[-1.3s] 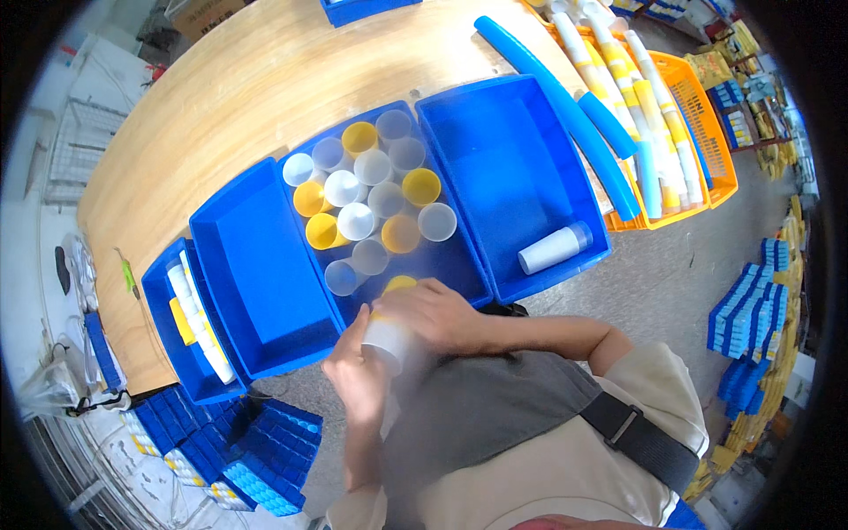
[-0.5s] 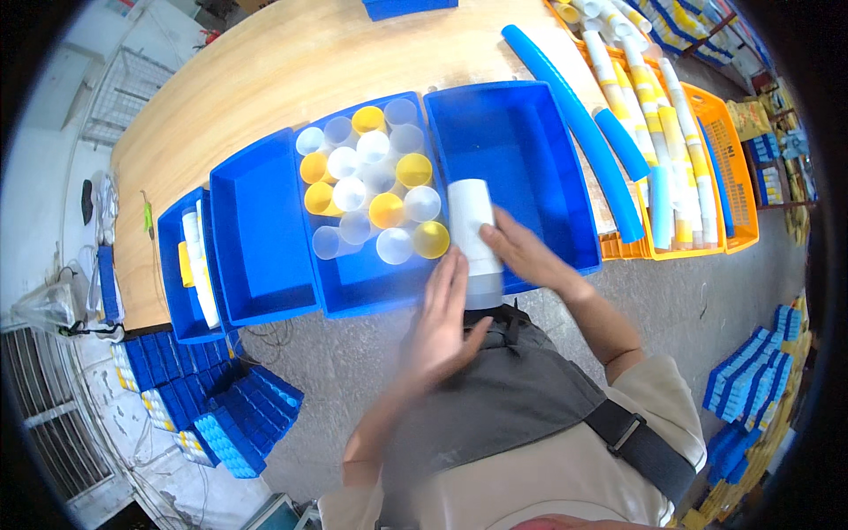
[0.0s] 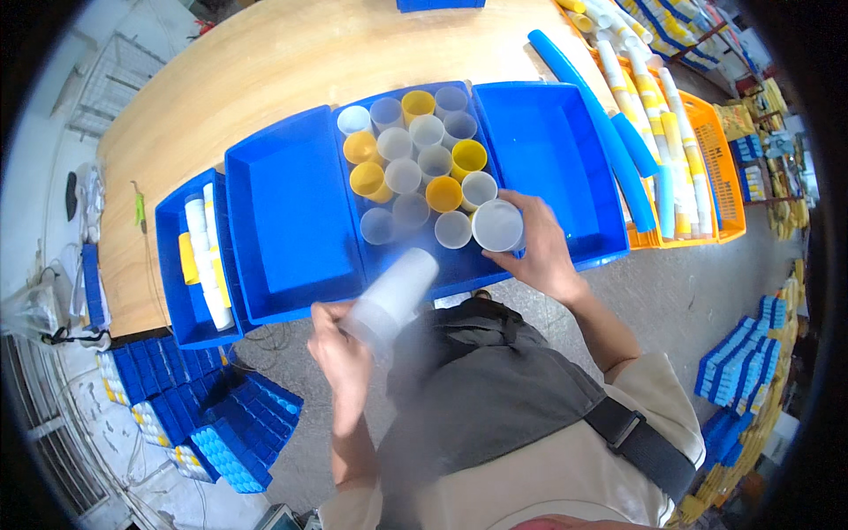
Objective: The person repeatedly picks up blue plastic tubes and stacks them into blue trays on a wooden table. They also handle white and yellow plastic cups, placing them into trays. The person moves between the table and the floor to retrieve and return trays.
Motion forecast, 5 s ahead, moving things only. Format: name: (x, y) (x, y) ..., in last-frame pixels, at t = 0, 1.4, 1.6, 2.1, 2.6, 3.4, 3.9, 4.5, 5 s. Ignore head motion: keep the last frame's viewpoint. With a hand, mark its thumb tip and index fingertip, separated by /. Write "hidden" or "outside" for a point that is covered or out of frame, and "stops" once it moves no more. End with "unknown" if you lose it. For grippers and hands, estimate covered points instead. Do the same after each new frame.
blue plastic tray: (417, 192) (417, 192) (417, 192) (417, 192) (417, 192) (316, 195) (155, 423) (139, 435) hidden
short stack of yellow cups: (188, 258) (188, 258) (180, 256) (308, 295) (389, 280) hidden hidden hidden hidden
yellow plastic cup: (487, 221) (487, 221) (487, 221) (487, 221) (487, 221) (442, 245) (169, 404) hidden hidden
left hand: (363, 309)/(356, 305) (197, 276)/(185, 252) (175, 268)/(170, 253) (307, 285)/(316, 270) (397, 323)/(388, 304) (336, 323)/(339, 307) (199, 454)/(197, 448) (163, 412)/(168, 412) (210, 276)/(207, 262)
right hand: (489, 257)/(486, 206) (438, 257)/(434, 234) (384, 272)/(372, 251) (405, 272)/(433, 220) (418, 309)/(404, 265) (479, 221)/(504, 176) (196, 377)/(184, 350) (186, 373)/(168, 351) (353, 256)/(361, 232)

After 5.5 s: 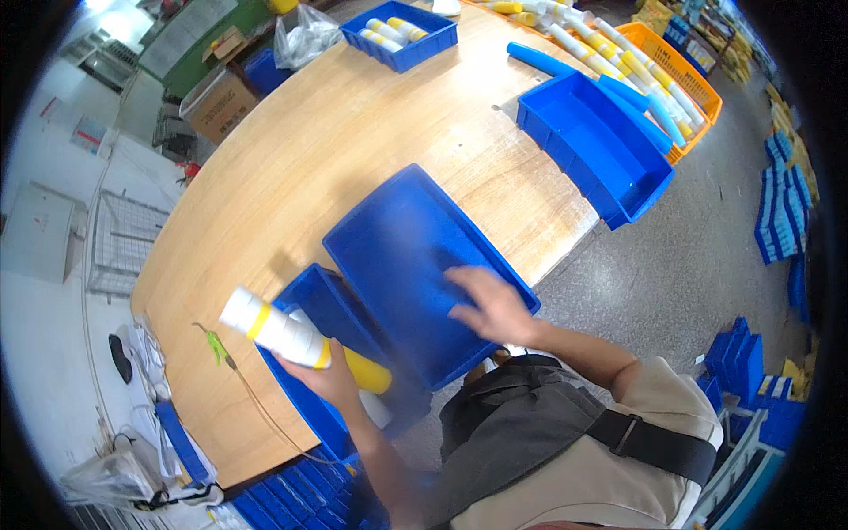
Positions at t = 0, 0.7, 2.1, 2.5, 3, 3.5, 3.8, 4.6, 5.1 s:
blue plastic tray: (399, 34) (399, 34) (399, 34) (399, 34) (399, 34) (399, 34) (399, 34) (399, 34) (393, 56)
long stack of white and yellow cups: (305, 342) (389, 314) (399, 312) (398, 313) (393, 330) (415, 312) (409, 323) hidden hidden
yellow plastic cup: hidden (388, 239) (418, 190) stops
yellow plastic cup: hidden hidden hidden hidden hidden (443, 245) (445, 218) stops
left hand: (336, 343)/(283, 345) (366, 280)/(396, 278) (371, 297)/(409, 298) (373, 298)/(408, 297) (366, 326)/(401, 322) (413, 328)/(430, 317) (391, 324)/(419, 321) (379, 336)/(369, 338) (419, 332)/(390, 363)
right hand: (458, 316)/(452, 271) (390, 222)/(368, 239) (394, 255)/(392, 271) (411, 229)/(400, 242) (377, 283)/(382, 310) (460, 234)/(441, 264) (422, 246)/(412, 266) (447, 85)/(439, 80) (391, 79)/(389, 72)

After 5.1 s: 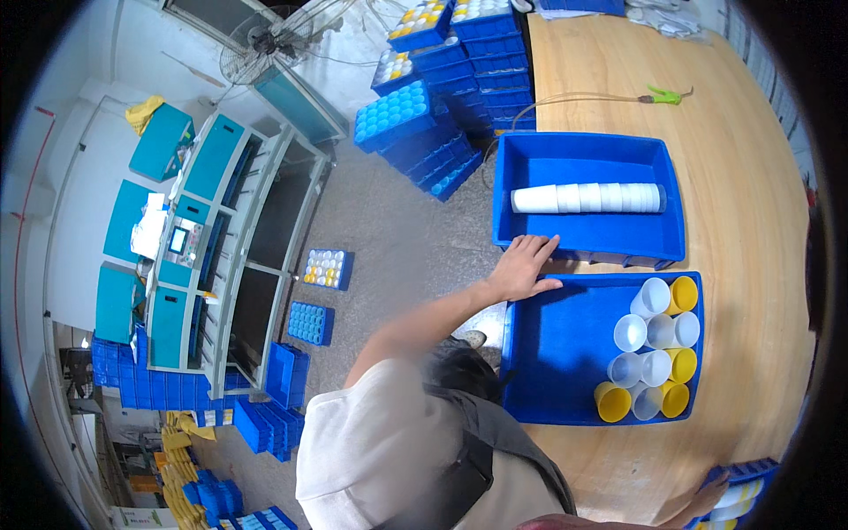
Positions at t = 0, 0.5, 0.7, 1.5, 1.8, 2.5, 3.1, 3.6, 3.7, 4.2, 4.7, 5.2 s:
blue plastic tray: (731, 497) (692, 475) stops
white cup stack with yellow bands: hidden (716, 466) (724, 476) (485, 235) (492, 253) (490, 283) (473, 265) (496, 328) (506, 333) (503, 315) (475, 295) (492, 213)
yellow plastic cup: hidden hidden hidden hidden hidden hidden (555, 289) (590, 296) stops
yellow plastic cup: hidden hidden hidden hidden hidden hidden hidden hidden hidden hidden (506, 301) (539, 297)
left hand: (559, 282)/(557, 237) (560, 284)/(561, 261) (569, 276)/(571, 250) (538, 232)/(528, 262) (544, 240)/(539, 276) (540, 282)/(526, 309) (506, 258)/(497, 283) (525, 325)/(511, 347) (527, 331)/(523, 352) (512, 308)/(514, 325) (466, 293)/(473, 315) (451, 226)/(496, 199)
right hand: (726, 475)/(731, 479) (712, 446)/(719, 451) (709, 466)/(714, 470) (560, 277)/(558, 258) (596, 297)/(588, 283) (572, 334)/(574, 326) (549, 287)/(548, 277) (553, 364)/(567, 355) (571, 376)/(566, 348) (541, 321)/(534, 307) (521, 312)/(515, 293) (526, 294)/(547, 281)

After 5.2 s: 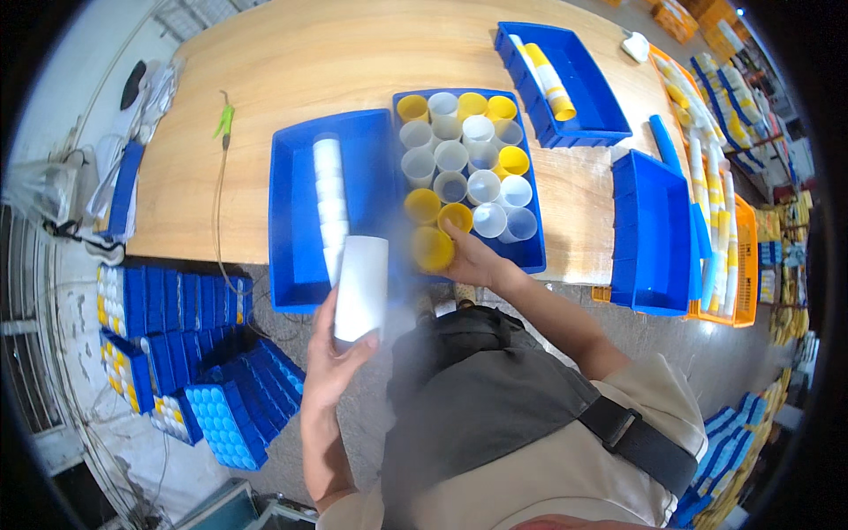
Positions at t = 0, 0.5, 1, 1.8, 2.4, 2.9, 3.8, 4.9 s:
long stack of white cups: (331, 205) (331, 205) (331, 205) (332, 211) (203, 242) (212, 281) (285, 264) (270, 242)
white cup stack with yellow bands: (360, 289) (451, 297) (474, 261) hidden hidden hidden hidden hidden
yellow plastic cup: (432, 248) (425, 224) stops
left hand: (374, 337)/(341, 289) (405, 299)/(420, 277) (449, 256)/(456, 242) (352, 230)/(314, 213) (298, 236)/(239, 243) (306, 260)/(256, 240) (272, 205)/(310, 214) (250, 198)/(285, 211)
right hand: (434, 257)/(416, 240) (468, 292)/(456, 261) (509, 275)/(533, 228) (464, 265)/(464, 231) (403, 280)/(402, 230) (421, 273)/(420, 224) (336, 148)/(327, 156) (312, 166)/(293, 182)

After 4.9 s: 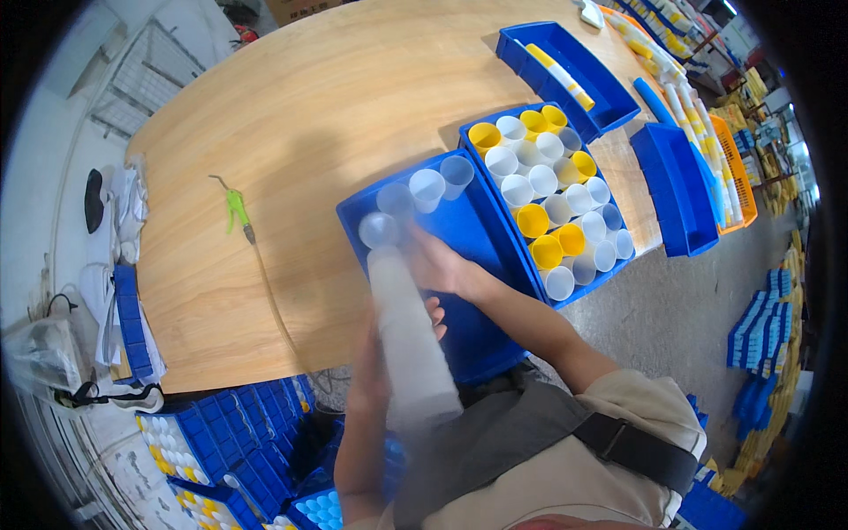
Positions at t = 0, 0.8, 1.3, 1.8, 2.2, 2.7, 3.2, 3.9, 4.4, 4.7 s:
long stack of white cups: (411, 338) (413, 322) (396, 323) (442, 323) (436, 310) (431, 326) (404, 332) hidden hidden hidden
white cup stack with yellow ends: (560, 77) (560, 77) (560, 77) (560, 77) (560, 77) (560, 77) (560, 77) (552, 79) (472, 256) (464, 407)
left hand: (369, 299)/(413, 297) (382, 311)/(426, 315) (366, 334)/(396, 336) (434, 355)/(436, 348) (404, 315)/(440, 323) (415, 327)/(428, 339) (375, 333)/(404, 322) (359, 323)/(376, 318) (459, 236)/(446, 229) (452, 387)/(469, 378)
right hand: (408, 234)/(386, 259) (420, 257)/(399, 275) (392, 272)/(376, 294) (452, 263)/(434, 273) (473, 249)/(440, 272) (457, 246)/(435, 261) (435, 259)/(419, 279) (553, 96)/(562, 90) (527, 284)/(508, 245) (470, 338)/(447, 338)

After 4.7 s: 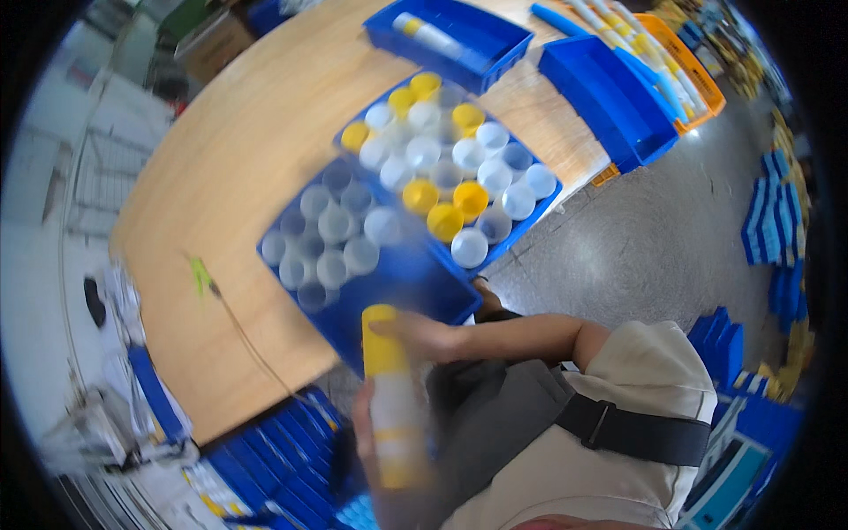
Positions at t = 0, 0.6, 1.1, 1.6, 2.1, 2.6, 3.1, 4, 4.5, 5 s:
white cup stack with yellow ends: (394, 395) (391, 395) (389, 402) (407, 382) (407, 383) (393, 397) (378, 391) hidden hidden (382, 370)
white cup stack with one yellow band: (429, 36) (429, 36) (429, 36) (429, 36) (429, 36) (429, 36) (429, 36) (435, 34) (351, 149) (364, 441)
yellow plastic cup: (382, 334) (399, 251) stops
yellow plastic cup: hidden hidden hidden hidden (399, 356) (402, 309) stops
left hand: (366, 378)/(397, 365) (361, 383)/(400, 375) (361, 410)/(392, 399) (386, 392)/(416, 383) (395, 402)/(417, 392) (385, 417)/(405, 399) (382, 406)/(360, 391) (388, 333)/(348, 317) (328, 254)/(362, 232) (314, 441)/(358, 419)
right hand: (377, 329)/(367, 333) (381, 305)/(376, 317) (363, 360)/(363, 372) (406, 334)/(395, 344) (397, 346)/(389, 349) (386, 330)/(376, 349) (454, 340)/(426, 319) (448, 55)/(462, 46) (409, 150)/(372, 108) (441, 246)/(451, 190)

